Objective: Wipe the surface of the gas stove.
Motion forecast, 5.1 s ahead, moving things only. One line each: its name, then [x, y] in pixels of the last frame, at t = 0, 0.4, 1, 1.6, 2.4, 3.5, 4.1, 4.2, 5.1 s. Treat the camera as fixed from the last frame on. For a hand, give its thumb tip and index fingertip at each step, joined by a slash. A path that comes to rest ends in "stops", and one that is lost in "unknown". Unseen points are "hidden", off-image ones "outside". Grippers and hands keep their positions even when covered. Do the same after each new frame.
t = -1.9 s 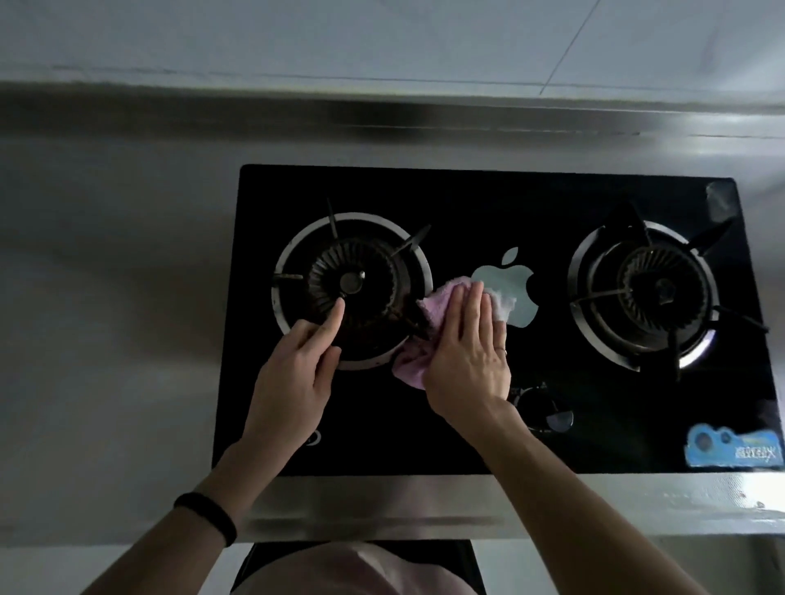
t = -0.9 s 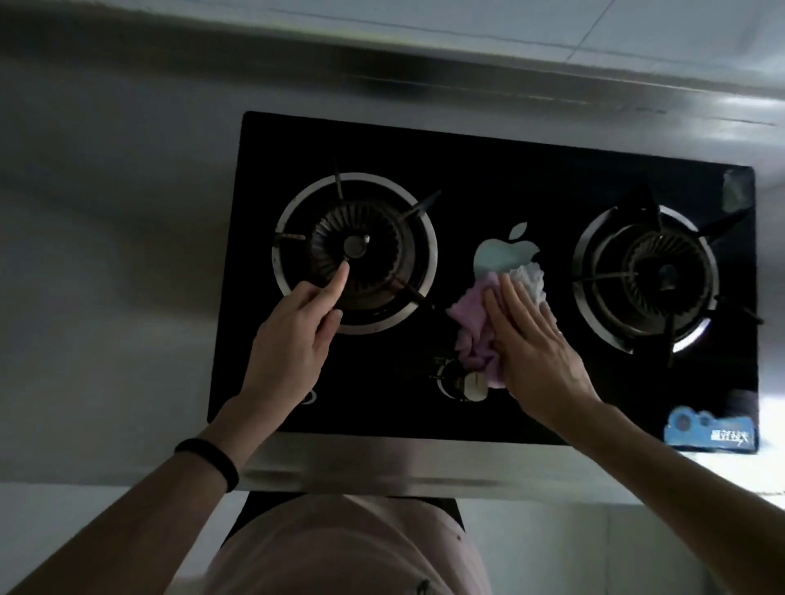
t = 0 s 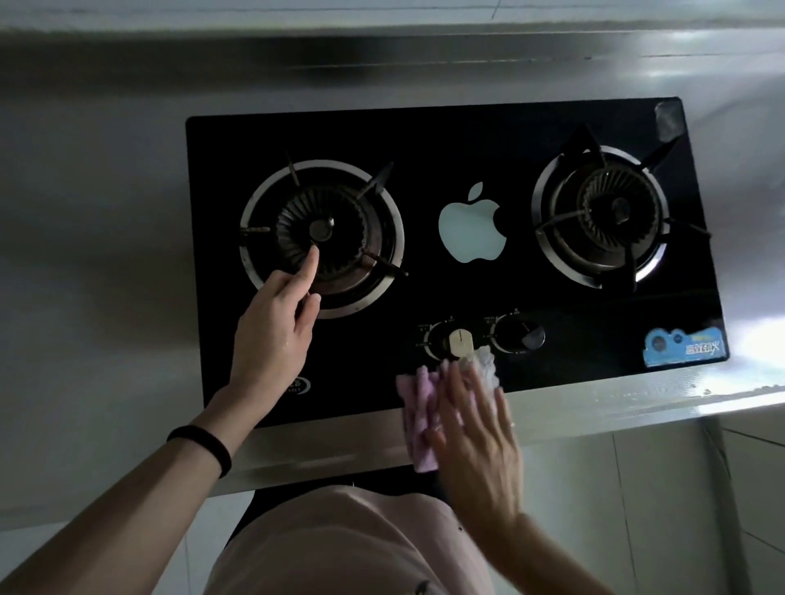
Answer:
pink and gray cleaning cloth: [444, 402] [332, 389] [321, 433] [523, 409] [598, 384] [675, 326] [590, 371] [622, 363] [661, 356]
left hand: [313, 296]/[309, 246] [316, 295]/[310, 245] [314, 295]/[311, 243] [314, 298]/[313, 248] [306, 298]/[306, 249] [271, 302]/[261, 259] [513, 316]/[504, 254] [535, 290]/[514, 214] [519, 287]/[493, 192]
right hand: [440, 439]/[439, 384] [295, 409]/[318, 358] [287, 436]/[333, 403] [501, 390]/[554, 378] [574, 382]/[606, 346] [659, 315]/[689, 282] [564, 371]/[590, 334] [596, 360]/[621, 327] [645, 361]/[639, 323]

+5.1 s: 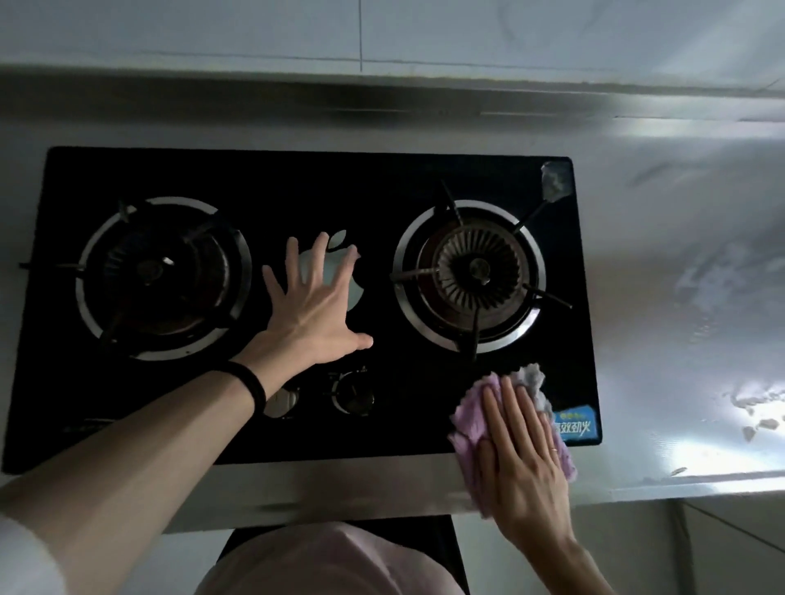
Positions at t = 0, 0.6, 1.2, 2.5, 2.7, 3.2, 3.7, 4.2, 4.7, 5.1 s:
pink and gray cleaning cloth: [509, 433] [587, 273] [466, 152] [591, 329] [574, 379] [384, 466] [518, 456] [608, 472] [652, 415] [646, 413]
left hand: [373, 341]/[352, 241] [383, 337]/[363, 229] [380, 331]/[359, 224] [376, 334]/[363, 226] [376, 333]/[363, 227] [376, 335]/[364, 230] [375, 334]/[361, 247] [417, 325]/[416, 260] [599, 351]/[595, 297] [594, 317]/[578, 270]
right hand: [488, 437]/[497, 392] [562, 276]/[560, 240] [452, 157]/[420, 145] [570, 349]/[571, 309] [548, 409]/[551, 365] [338, 512]/[351, 452] [489, 477]/[502, 431] [577, 463]/[627, 441] [620, 437]/[612, 393] [614, 436]/[614, 387]

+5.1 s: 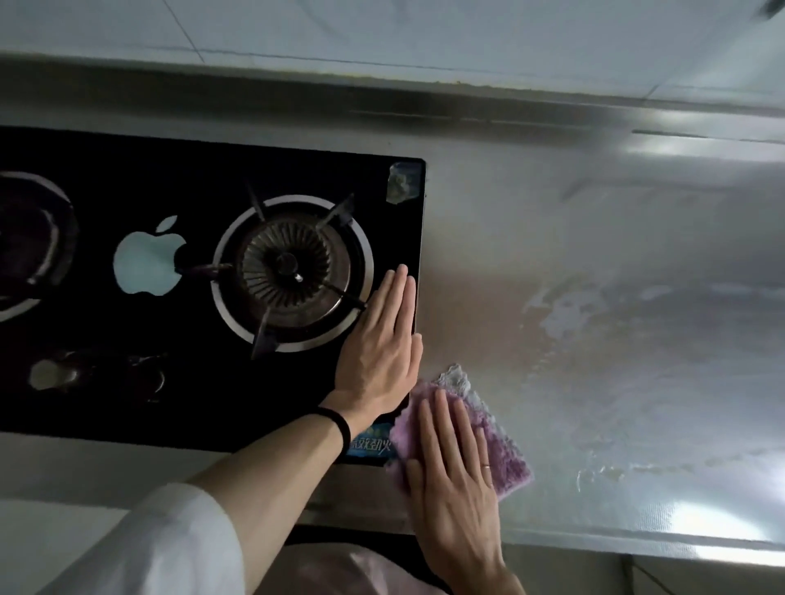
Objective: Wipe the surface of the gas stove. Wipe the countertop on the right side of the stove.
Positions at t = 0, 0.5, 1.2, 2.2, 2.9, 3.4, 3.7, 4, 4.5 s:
pink and gray cleaning cloth: [454, 439] [490, 222] [476, 446] [486, 475] [500, 477] [575, 315] [575, 222] [569, 399] [530, 174]
left hand: [415, 328]/[403, 276] [412, 334]/[406, 280] [414, 336]/[406, 277] [409, 334]/[404, 276] [410, 332]/[404, 276] [417, 323]/[402, 274] [433, 292]/[414, 243] [442, 281]/[420, 231] [440, 279]/[423, 227]
right hand: [412, 460]/[431, 407] [452, 238]/[461, 195] [429, 448]/[456, 406] [445, 472]/[478, 431] [452, 470]/[494, 432] [536, 330]/[543, 283] [540, 231]/[546, 191] [531, 436]/[531, 378] [488, 194]/[492, 152]

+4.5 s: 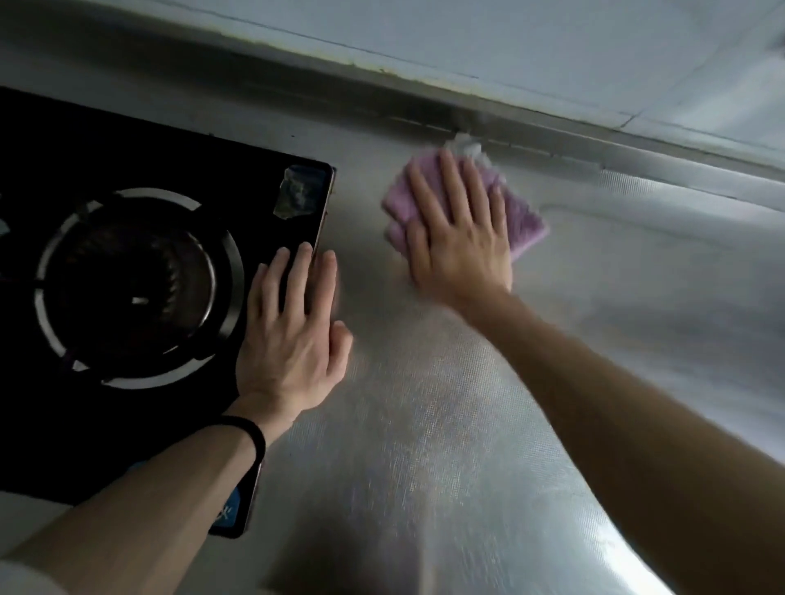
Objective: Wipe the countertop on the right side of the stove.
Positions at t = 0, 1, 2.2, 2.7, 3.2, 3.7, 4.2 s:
pink and gray cleaning cloth: [460, 206] [489, 355] [429, 554] outside outside [607, 351] [580, 376]
left hand: [330, 319]/[317, 253] [333, 318]/[318, 253] [331, 319]/[319, 257] [423, 354]/[430, 281] [458, 352]/[463, 289] stops
right hand: [404, 223]/[420, 169] [438, 368]/[459, 315] [377, 558]/[404, 504] [565, 591]/[601, 542] outside/[524, 550] [553, 345]/[580, 297] [524, 377]/[553, 331]

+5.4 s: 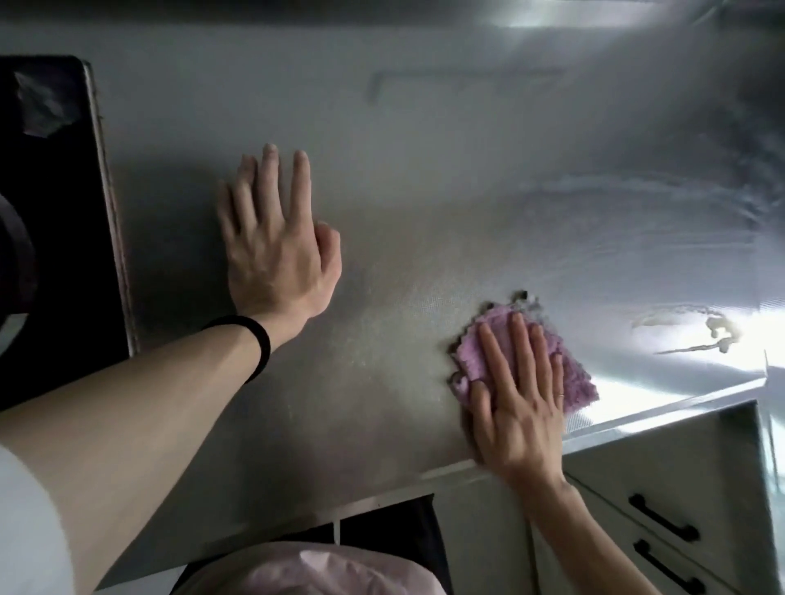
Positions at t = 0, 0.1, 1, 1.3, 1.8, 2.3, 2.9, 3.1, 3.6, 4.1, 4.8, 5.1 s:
pink and gray cleaning cloth: [520, 362] [574, 353] [556, 192] [517, 52] [572, 353] [545, 58] [592, 334] [590, 186] [583, 93] [608, 340] [596, 248] [517, 377]
left hand: [313, 227]/[290, 155] [312, 224]/[291, 154] [448, 192]/[436, 131] [446, 193]/[431, 135] [446, 194]/[432, 133] [445, 191]/[431, 132] [444, 196]/[432, 132] [442, 195]/[431, 130] [445, 189]/[427, 131] [452, 189]/[434, 126] stops
right hand: [481, 381]/[492, 329] [535, 363]/[550, 318] [511, 225]/[505, 171] [475, 69]/[473, 17] [537, 389]/[527, 340] [506, 73]/[506, 22] [557, 371]/[544, 320] [546, 217]/[543, 166] [542, 105]/[550, 53] [560, 364]/[565, 309] [552, 262]/[569, 214] [465, 400]/[484, 344]

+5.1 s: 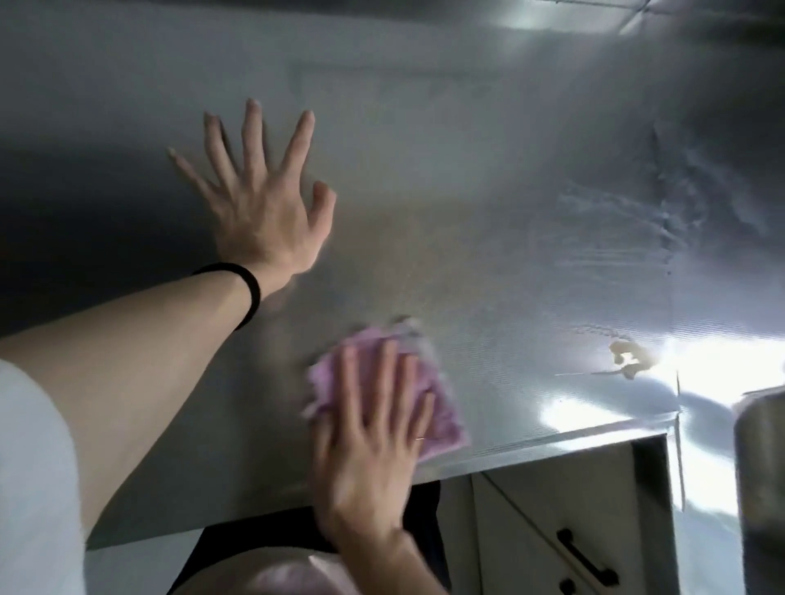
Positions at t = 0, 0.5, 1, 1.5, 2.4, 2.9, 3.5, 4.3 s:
pink and gray cleaning cloth: [383, 393] [497, 369] [628, 354] [597, 212] [579, 268] [575, 39] [574, 206] [718, 144]
left hand: [320, 188]/[302, 121] [314, 188]/[298, 122] [456, 181]/[443, 117] [459, 184]/[445, 119] [457, 181]/[441, 117] [456, 184]/[438, 121] [458, 183]/[444, 115] [460, 180]/[447, 115]
right hand: [322, 414]/[349, 353] [456, 402]/[459, 348] [608, 373]/[620, 327] [561, 230]/[579, 179] [550, 300]/[549, 243] [548, 46]/outside [543, 235]/[550, 178] [687, 147]/[714, 107]

